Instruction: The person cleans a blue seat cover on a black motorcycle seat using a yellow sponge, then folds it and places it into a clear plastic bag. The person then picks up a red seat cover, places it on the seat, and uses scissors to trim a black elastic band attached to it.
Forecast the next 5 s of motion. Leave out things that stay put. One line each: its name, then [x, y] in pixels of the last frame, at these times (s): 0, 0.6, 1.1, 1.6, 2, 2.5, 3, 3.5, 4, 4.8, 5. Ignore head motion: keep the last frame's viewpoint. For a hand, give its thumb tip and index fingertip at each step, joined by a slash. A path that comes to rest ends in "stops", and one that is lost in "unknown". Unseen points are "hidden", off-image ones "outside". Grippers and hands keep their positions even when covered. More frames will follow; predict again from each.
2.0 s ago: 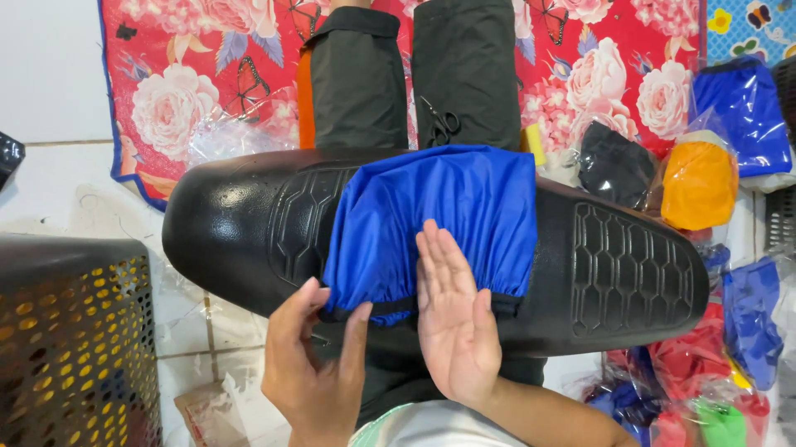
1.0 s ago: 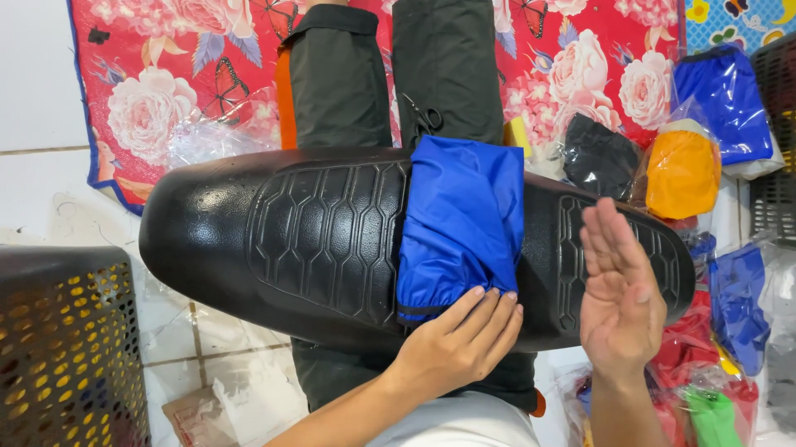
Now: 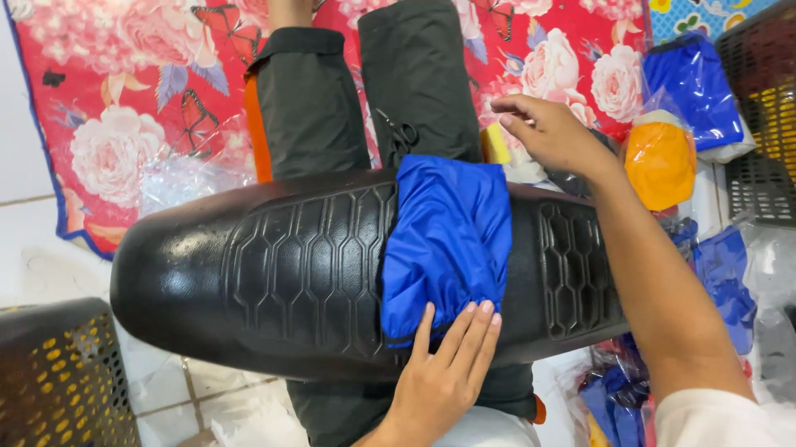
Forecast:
blue fabric seat cover: [446, 246] [447, 244] [447, 223] [447, 261] [451, 245] [439, 235] [444, 229] [473, 249] [406, 260] [390, 259] [404, 236]
yellow sponge: [495, 144] [508, 119] [434, 288] [422, 232] [439, 176] [477, 233] [608, 218] [637, 230] [511, 251] [457, 206] [365, 271]
left hand: [480, 355]/[496, 316] [480, 349]/[491, 313] [487, 350]/[488, 309] [473, 348]/[485, 304] [472, 344]/[484, 303] [473, 334]/[476, 301] [478, 301]/[486, 290] [423, 308]/[423, 284] [327, 297]/[324, 267] [362, 325]/[359, 298] [370, 327]/[350, 293]
right hand: [513, 129]/[500, 112] [529, 123]/[525, 120] [456, 289]/[447, 266] [437, 224]/[432, 206] [453, 186]/[456, 171] [490, 232]/[494, 208] [614, 224]/[624, 213] [644, 238]/[655, 226] [517, 267]/[533, 228] [459, 213]/[469, 170] [370, 269]/[361, 234]

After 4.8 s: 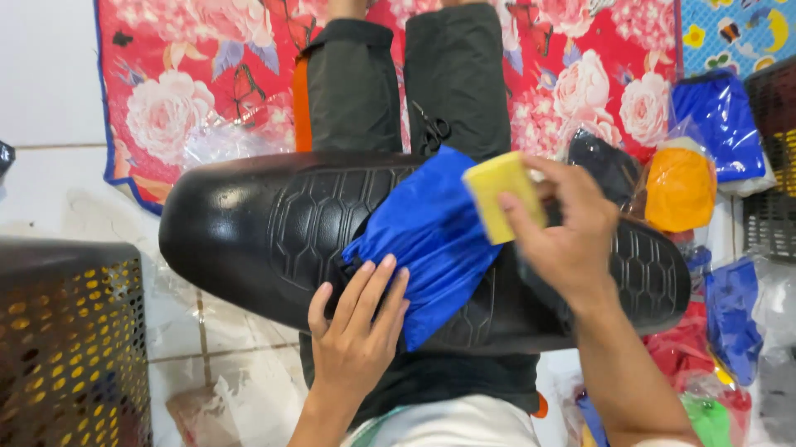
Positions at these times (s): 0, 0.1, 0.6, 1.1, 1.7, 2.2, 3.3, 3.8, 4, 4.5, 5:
blue fabric seat cover: [429, 242] [445, 222] [427, 241] [457, 219] stops
yellow sponge: [504, 196] [407, 248] [565, 107] [548, 132] [542, 105] stops
clear plastic bag: hidden hidden hidden hidden hidden hidden [180, 294] [180, 294] [180, 294] [180, 294] [166, 271]
left hand: [399, 298]/[402, 271] [407, 301]/[393, 265] [404, 315]/[397, 286] unknown
right hand: [509, 200]/[527, 158] [417, 243]/[416, 207] [573, 111]/[583, 93] [579, 140]/[585, 128] [607, 122]/[604, 118] [557, 156]/[557, 152] unknown

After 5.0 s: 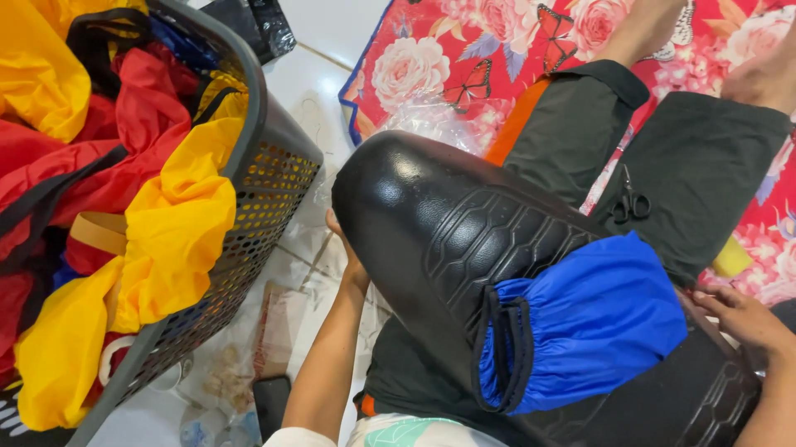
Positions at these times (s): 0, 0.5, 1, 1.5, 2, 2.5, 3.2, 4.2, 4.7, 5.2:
blue fabric seat cover: [580, 325] [580, 325] [580, 325] [580, 325] [580, 325] [580, 325] [580, 325] [563, 328] [572, 332] [594, 321]
clear plastic bag: [321, 217] [315, 218] [317, 252] outside [768, 226] [758, 158] [623, 140] [669, 127] [638, 113] [644, 117]
left hand: [375, 214]/[361, 194] [317, 253]/[312, 239] [288, 300]/[297, 267] outside outside [738, 52]/outside [605, 73]/[597, 52] [600, 49]/[599, 63] [580, 81]/[571, 87] [597, 88]/[592, 80]
right hand: [702, 297]/[698, 295] [707, 296]/[702, 291] [764, 270]/[763, 260] [779, 298]/[781, 280] [745, 278]/[709, 269] [714, 272]/[704, 263] [711, 270]/[700, 262] [590, 372]/[540, 265] [552, 356]/[522, 288] [569, 380]/[541, 346]

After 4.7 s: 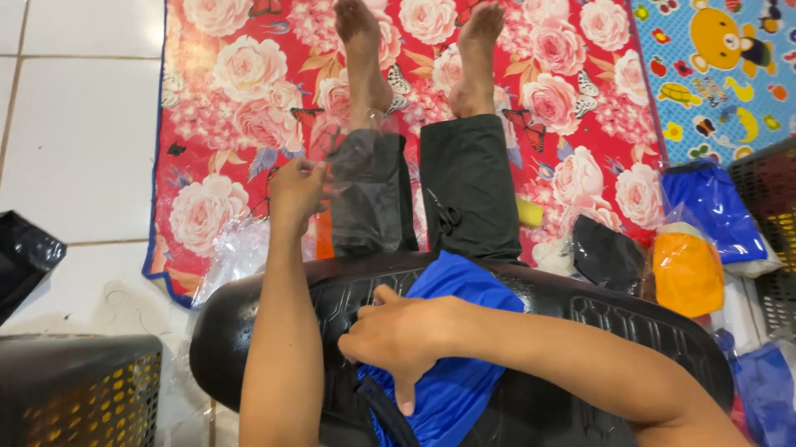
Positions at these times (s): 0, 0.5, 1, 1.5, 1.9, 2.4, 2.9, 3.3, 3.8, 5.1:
blue fabric seat cover: [450, 354] [454, 336] outside outside outside [716, 386] [614, 394] [625, 386] [641, 394] [643, 428]
clear plastic bag: [367, 174] [369, 175] [379, 174] [534, 244] [498, 413] outside [482, 370] [411, 299] [521, 390] [520, 428]
left hand: [322, 166]/[320, 172] [336, 166]/[331, 160] [349, 123]/[349, 117] [456, 226]/[473, 200] outside/[450, 407] outside outside [405, 378]/[415, 371] outside outside
right hand: [422, 408]/[370, 363] [438, 424]/[403, 411] outside outside outside outside [749, 437]/[720, 404] outside/[743, 408] [755, 427]/[719, 404] outside/[692, 394]

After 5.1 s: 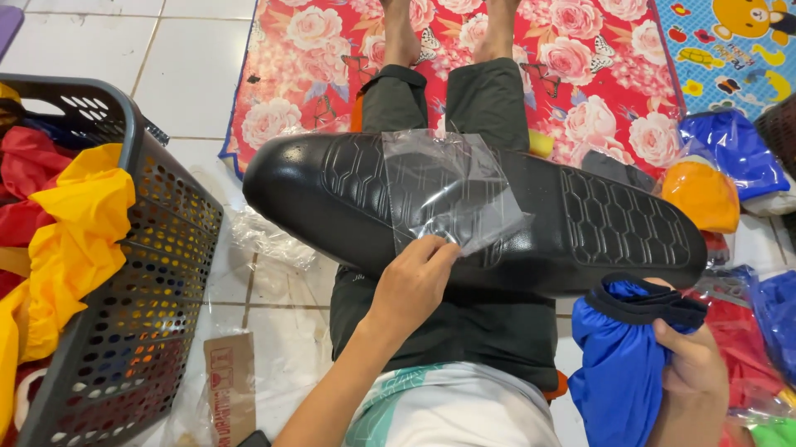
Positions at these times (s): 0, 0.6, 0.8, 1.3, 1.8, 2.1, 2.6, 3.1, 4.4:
blue fabric seat cover: [626, 360] [580, 362] [549, 366] [513, 348] [550, 340] [570, 360] [639, 362] [574, 374] [539, 331]
clear plastic bag: [450, 192] [446, 184] [450, 190] [454, 199] [448, 196] [443, 199] [446, 206] [463, 217] [435, 202]
left hand: [448, 257]/[456, 245] [444, 255]/[449, 236] [450, 258]/[452, 240] [465, 261]/[469, 245] [442, 267]/[454, 253] [442, 259]/[449, 244] [453, 278]/[462, 271] [466, 294]/[482, 284] [478, 257]/[486, 239]
right hand: [656, 330]/[646, 286] [601, 336]/[587, 294] [564, 339]/[552, 301] [520, 312]/[517, 273] [561, 309]/[551, 274] [583, 340]/[562, 299] [661, 342]/[657, 292] [590, 351]/[579, 307] [568, 283]/[566, 270]

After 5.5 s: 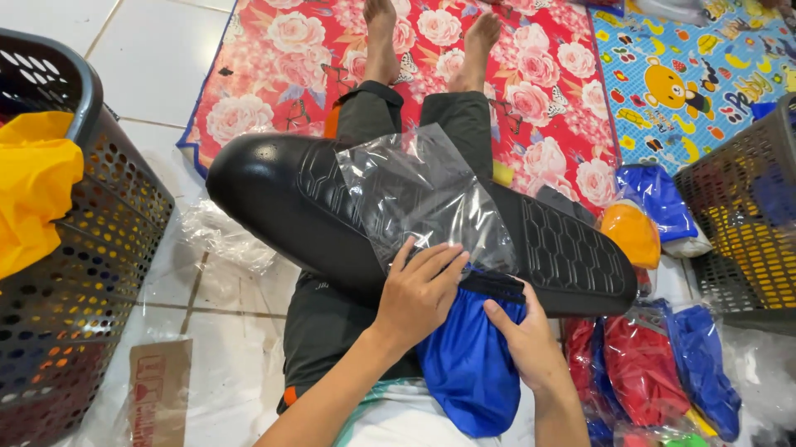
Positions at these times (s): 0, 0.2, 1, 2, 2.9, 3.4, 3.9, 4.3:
blue fabric seat cover: [473, 348] [469, 350] [462, 340] [472, 319] [483, 303] [474, 285] [481, 270] [480, 263]
left hand: [454, 275]/[466, 250] [455, 271]/[464, 241] [457, 262]/[462, 242] [455, 266]/[463, 244] [446, 270]/[452, 235] [454, 268]/[453, 232] [456, 270]/[455, 231] [460, 281]/[455, 239]
right hand: [492, 301]/[499, 281] [497, 317]/[509, 291] [481, 288]/[490, 267] [480, 341]/[487, 310] [499, 319]/[495, 301] [531, 304]/[501, 269] [551, 303]/[505, 277] [505, 307]/[498, 288]

